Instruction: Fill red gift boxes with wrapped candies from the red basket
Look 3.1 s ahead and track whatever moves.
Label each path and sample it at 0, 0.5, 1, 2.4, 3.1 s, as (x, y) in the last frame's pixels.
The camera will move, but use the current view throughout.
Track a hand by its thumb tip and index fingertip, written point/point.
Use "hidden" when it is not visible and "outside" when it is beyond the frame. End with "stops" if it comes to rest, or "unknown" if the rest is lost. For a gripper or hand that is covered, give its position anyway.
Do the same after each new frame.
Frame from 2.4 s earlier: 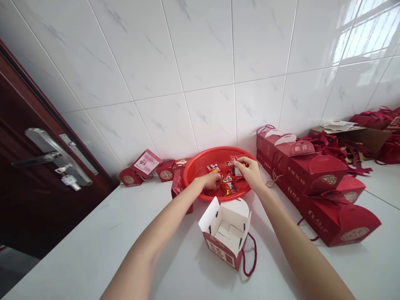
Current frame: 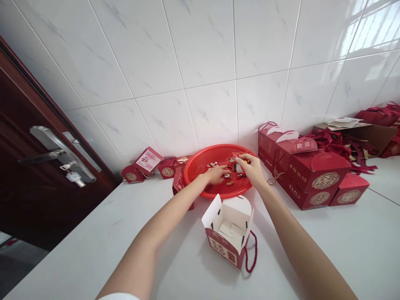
red and clear wrapped candies: (238, 165) (237, 165) (238, 163) (228, 203) (222, 235)
right hand: (235, 157)/(237, 161) (235, 157)/(236, 161) (235, 154)/(236, 159) (228, 202)/(217, 201) (227, 227)/(228, 238)

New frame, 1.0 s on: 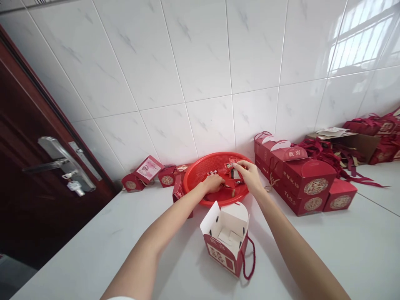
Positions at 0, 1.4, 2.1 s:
red and clear wrapped candies: (235, 171) (226, 208) (221, 241)
left hand: (222, 186)/(225, 189) (210, 248)/(219, 216) (209, 251)/(219, 221)
right hand: (232, 162)/(233, 167) (226, 208)/(215, 207) (225, 233)/(227, 244)

